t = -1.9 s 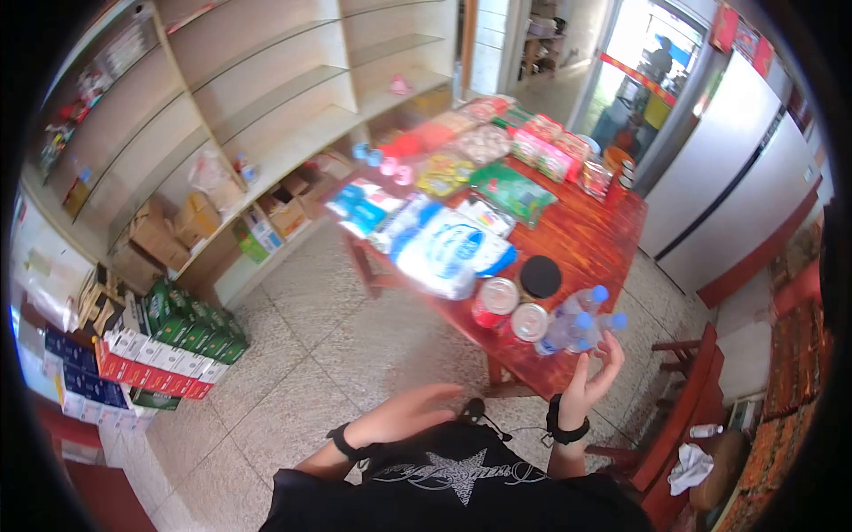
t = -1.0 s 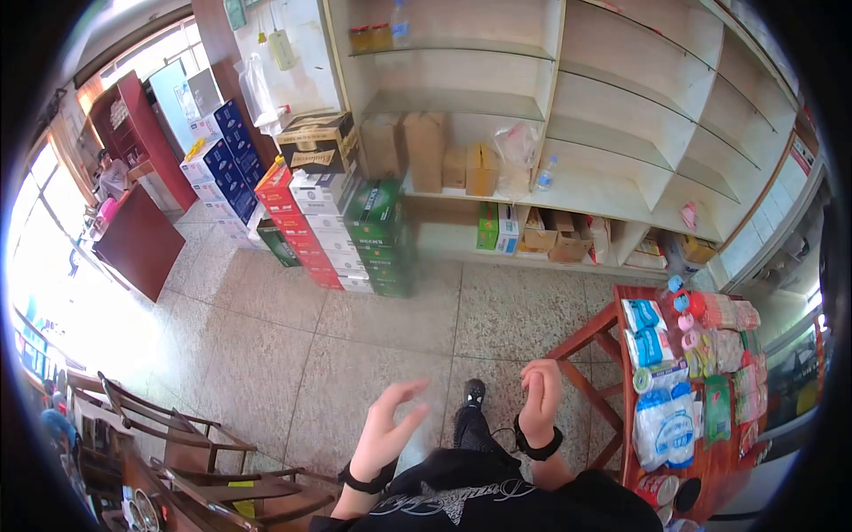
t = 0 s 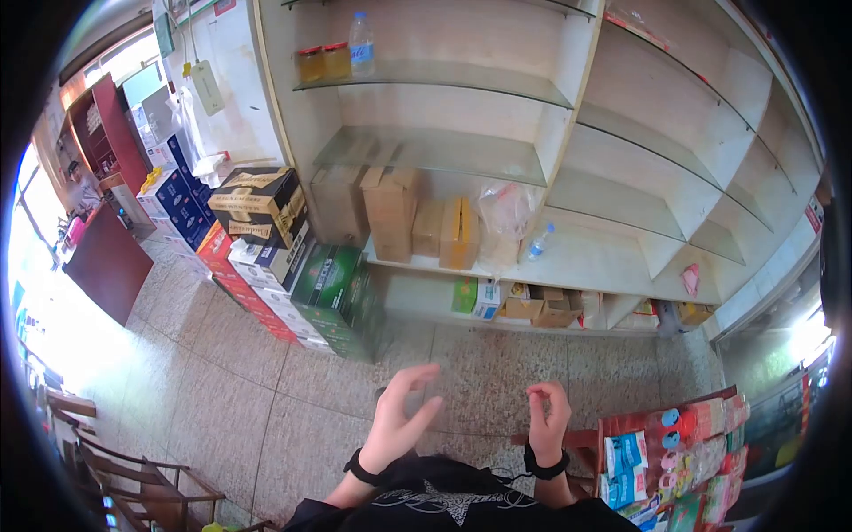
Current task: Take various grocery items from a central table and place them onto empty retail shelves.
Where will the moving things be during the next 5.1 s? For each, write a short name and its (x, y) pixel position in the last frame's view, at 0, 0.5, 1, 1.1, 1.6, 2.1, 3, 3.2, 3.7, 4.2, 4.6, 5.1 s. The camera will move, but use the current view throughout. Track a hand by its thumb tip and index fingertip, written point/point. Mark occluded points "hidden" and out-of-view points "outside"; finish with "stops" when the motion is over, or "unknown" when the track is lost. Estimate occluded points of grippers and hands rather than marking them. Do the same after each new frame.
clear water bottle with blue cap: (361, 47) (361, 47) (361, 47) (361, 47) (360, 35) (368, 38) (407, 123) (469, 164) (567, 497) outside outside outside
left hand: (435, 398)/(433, 363) (343, 256)/(343, 221) (324, 191)/(327, 170) (331, 152)/(331, 134) (365, 43)/(353, 34) (365, 53)/(349, 36) (383, 133)/(385, 100) (440, 172)/(457, 133) (529, 488)/(592, 458) outside outside outside
right hand: (534, 391)/(532, 387) (449, 259)/(448, 255) (408, 168)/(406, 165) (400, 134)/(399, 127) (378, 34)/(380, 34) (366, 44)/(379, 34) (385, 129)/(421, 111) (442, 163)/(490, 156) (535, 499)/(585, 525) outside outside outside

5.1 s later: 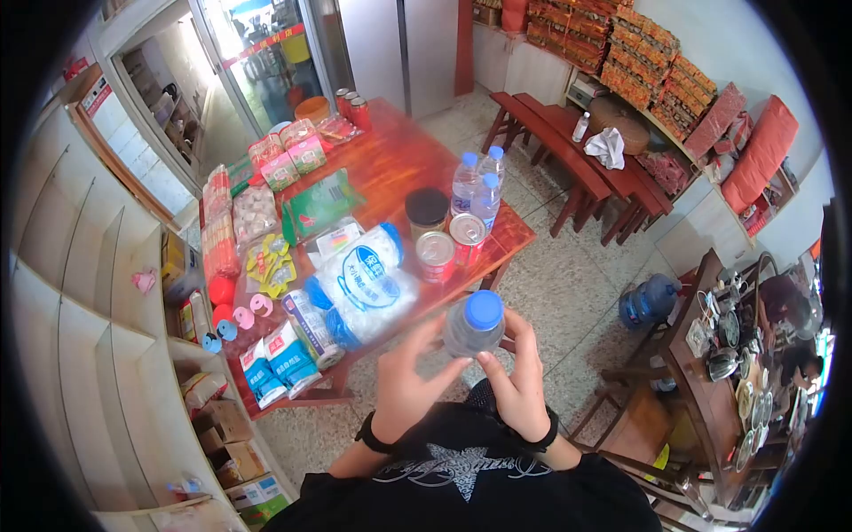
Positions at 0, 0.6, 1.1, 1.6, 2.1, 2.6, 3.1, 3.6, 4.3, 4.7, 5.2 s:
clear water bottle with blue cap: (475, 325) (536, 190) (526, 210) (525, 206) stops
left hand: (464, 357)/(441, 309) (540, 214)/(513, 191) (536, 231)/(503, 212) (546, 228)/(502, 213) (552, 237)/(535, 222) (513, 293)/(512, 299) (450, 446)/(400, 446) (466, 409)/(429, 400) (613, 207)/(595, 182) (593, 163)/(572, 141) (546, 104)/(524, 88)
right hand: (477, 350)/(501, 303) (545, 209)/(544, 178) (533, 224)/(525, 200) (531, 221)/(524, 193) (556, 198)/(555, 182) (541, 244)/(549, 252) (490, 376)/(476, 359) (533, 326)/(519, 295) (652, 197)/(644, 192) (638, 166)/(632, 160) (601, 102)/(596, 100)

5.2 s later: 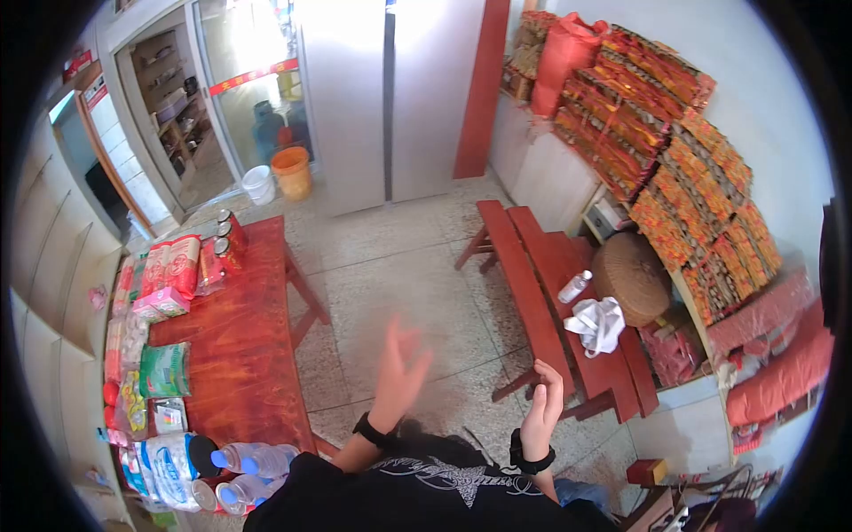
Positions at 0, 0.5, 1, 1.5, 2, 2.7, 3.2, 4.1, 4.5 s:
red drink can: (230, 225) (230, 225) (230, 225) (230, 225) (230, 225) (250, 225) (254, 230) (235, 159) (232, 133)
left hand: (425, 353)/(397, 312) (399, 279)/(366, 252) (393, 228)/(358, 215) (305, 206)/(274, 206) (256, 215)/(237, 227) (259, 208)/(250, 226) (270, 222)/(260, 238) (241, 161)/(233, 167) (233, 135)/(223, 141)
right hand: (538, 381)/(538, 366) (486, 266)/(483, 246) (479, 206)/(472, 193) (381, 167)/(374, 160) (274, 190)/(265, 181) (261, 221)/(236, 224) (264, 223)/(243, 230) (243, 158)/(229, 160) (239, 133)/(228, 134)

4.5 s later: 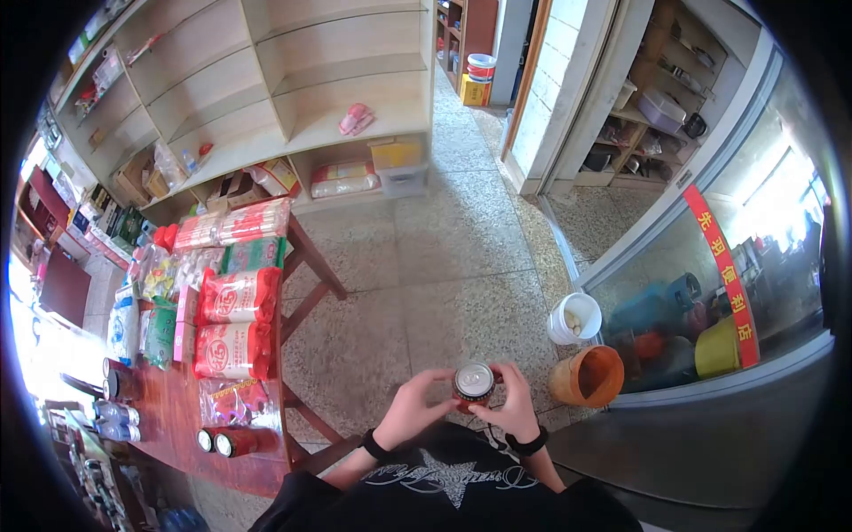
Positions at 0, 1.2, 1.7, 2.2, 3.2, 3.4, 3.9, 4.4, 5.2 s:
red drink can: (474, 386) (394, 146) (413, 76) (418, 64) (422, 34) (419, 36) (425, 49) stops
left hand: (455, 397)/(448, 368) (390, 177)/(385, 155) (412, 103)/(401, 90) (417, 85)/(408, 75) (424, 49)/(420, 44) (422, 52)/(416, 47) (419, 57)/(412, 50) (368, 80)/(361, 80) (377, 191)/(386, 195)
right hand: (471, 404)/(488, 365) (400, 174)/(408, 151) (422, 101)/(429, 87) (430, 84)/(431, 72) (422, 50)/(434, 48) (417, 52)/(430, 50) (417, 59)/(417, 56) (409, 68)/(413, 70) (373, 145)/(377, 146)

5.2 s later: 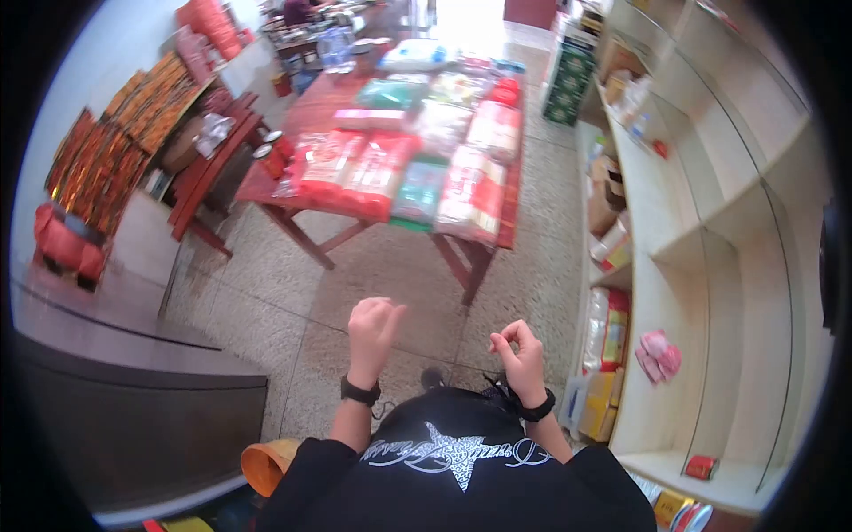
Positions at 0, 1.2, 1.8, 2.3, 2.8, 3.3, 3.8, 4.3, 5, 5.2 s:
red drink can: (270, 161) (270, 161) (271, 157) (268, 147) (329, 154) (464, 319) (579, 360) (665, 330) (726, 384) (727, 401)
left hand: (401, 305)/(392, 314) (248, 216)/(245, 207) (261, 166)/(263, 157) (256, 167)/(264, 143) (304, 183)/(329, 145) (414, 304)/(471, 295) (531, 334)/(586, 334) (617, 317)/(664, 314) (694, 371)/(722, 369) (700, 391)/(720, 385)
right hand: (504, 326)/(504, 332) (287, 182)/(288, 173) (278, 174)/(293, 155) (269, 168)/(286, 146) (313, 194)/(347, 165) (414, 343)/(469, 350) (522, 368)/(572, 386) (615, 350)/(655, 359) (691, 397)/(715, 403) (701, 407)/(717, 417)

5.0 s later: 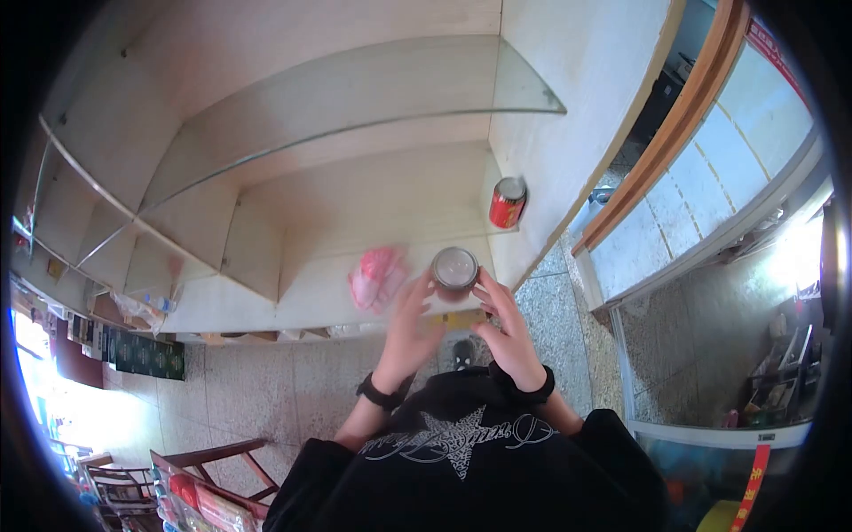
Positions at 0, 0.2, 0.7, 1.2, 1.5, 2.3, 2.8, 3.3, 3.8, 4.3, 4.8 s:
red drink can: (454, 273) (474, 213) (481, 186) (481, 198) (481, 198) (481, 198) hidden hidden hidden hidden hidden
left hand: (436, 323)/(425, 262) (458, 262)/(442, 211) (474, 231)/(455, 192) (468, 250)/(439, 214) (417, 294)/(378, 256) outside outside outside outside outside outside
right hand: (476, 324)/(481, 265) (484, 264)/(494, 212) (481, 230)/(490, 196) (476, 246)/(478, 222) (446, 295)/(436, 283) (388, 531)/(391, 528) outside outside outside outside outside

